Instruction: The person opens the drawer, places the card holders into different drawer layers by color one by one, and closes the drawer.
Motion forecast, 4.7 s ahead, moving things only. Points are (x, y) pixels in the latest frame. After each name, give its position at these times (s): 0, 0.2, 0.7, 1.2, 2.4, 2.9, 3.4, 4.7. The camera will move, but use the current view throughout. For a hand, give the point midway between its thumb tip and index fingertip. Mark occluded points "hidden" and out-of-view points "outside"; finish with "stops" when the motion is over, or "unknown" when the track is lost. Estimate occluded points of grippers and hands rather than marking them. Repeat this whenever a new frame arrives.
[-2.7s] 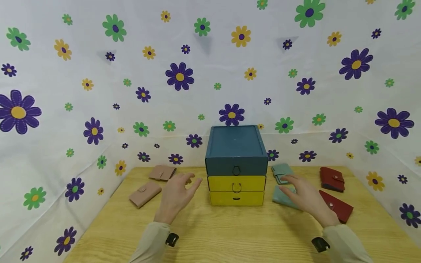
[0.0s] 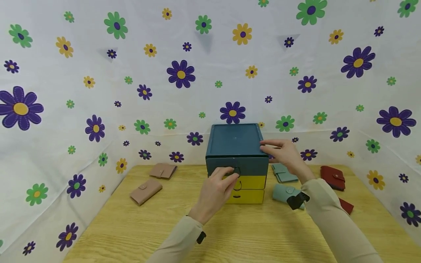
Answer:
blue plastic drawer: (237, 165) (238, 167) (239, 172) (239, 175) (239, 181) stops
left hand: (230, 176) (230, 179) (230, 188) (230, 195) (232, 204) (230, 203) (232, 205) (184, 177)

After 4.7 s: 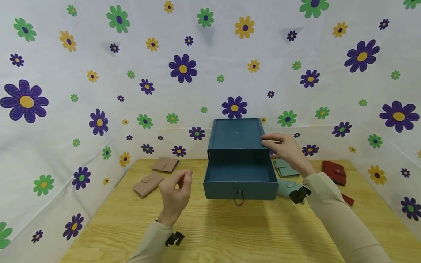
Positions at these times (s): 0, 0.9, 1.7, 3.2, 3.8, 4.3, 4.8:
left hand: (186, 171) (175, 171) (157, 177) (144, 188) (145, 189) (146, 189) (149, 187)

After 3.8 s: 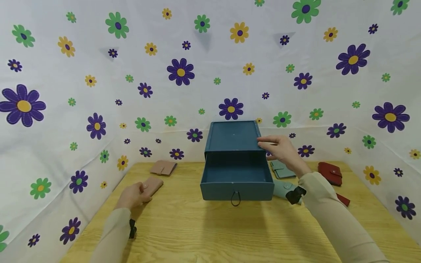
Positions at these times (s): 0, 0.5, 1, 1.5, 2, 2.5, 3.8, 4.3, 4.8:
pink card holder: (149, 188) (149, 188) (153, 188) (153, 186) (154, 181) (157, 169) (179, 154) (183, 154) (195, 156)
left hand: (145, 191) (145, 191) (149, 190) (148, 185) (149, 177) (151, 166) (169, 157) (171, 157) (181, 159)

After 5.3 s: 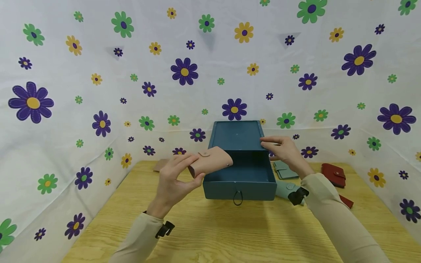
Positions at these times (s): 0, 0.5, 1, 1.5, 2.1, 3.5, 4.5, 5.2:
pink card holder: (210, 161) (221, 164) (225, 165) (226, 166) (226, 166) (226, 171) stops
left hand: (196, 163) (208, 165) (216, 164) (221, 161) (224, 163) (216, 158) (200, 153) (189, 157)

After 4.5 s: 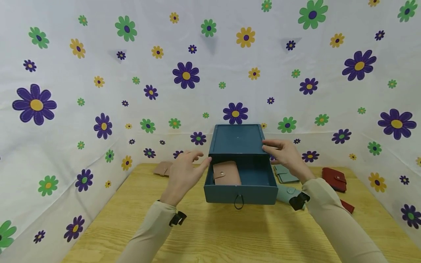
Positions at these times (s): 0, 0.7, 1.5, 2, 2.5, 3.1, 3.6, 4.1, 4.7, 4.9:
left hand: (201, 156) (190, 160) (178, 169) (170, 174) stops

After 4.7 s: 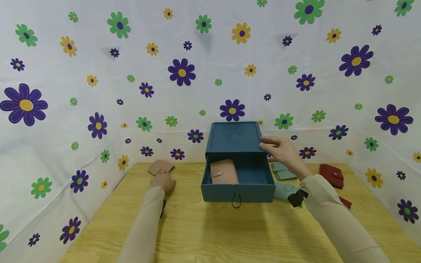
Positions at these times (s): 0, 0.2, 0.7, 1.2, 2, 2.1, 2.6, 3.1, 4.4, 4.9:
pink card holder: (161, 168) (161, 168) (161, 168) (161, 168) (168, 176) (170, 177) (171, 178) (170, 179) (172, 178) (173, 174)

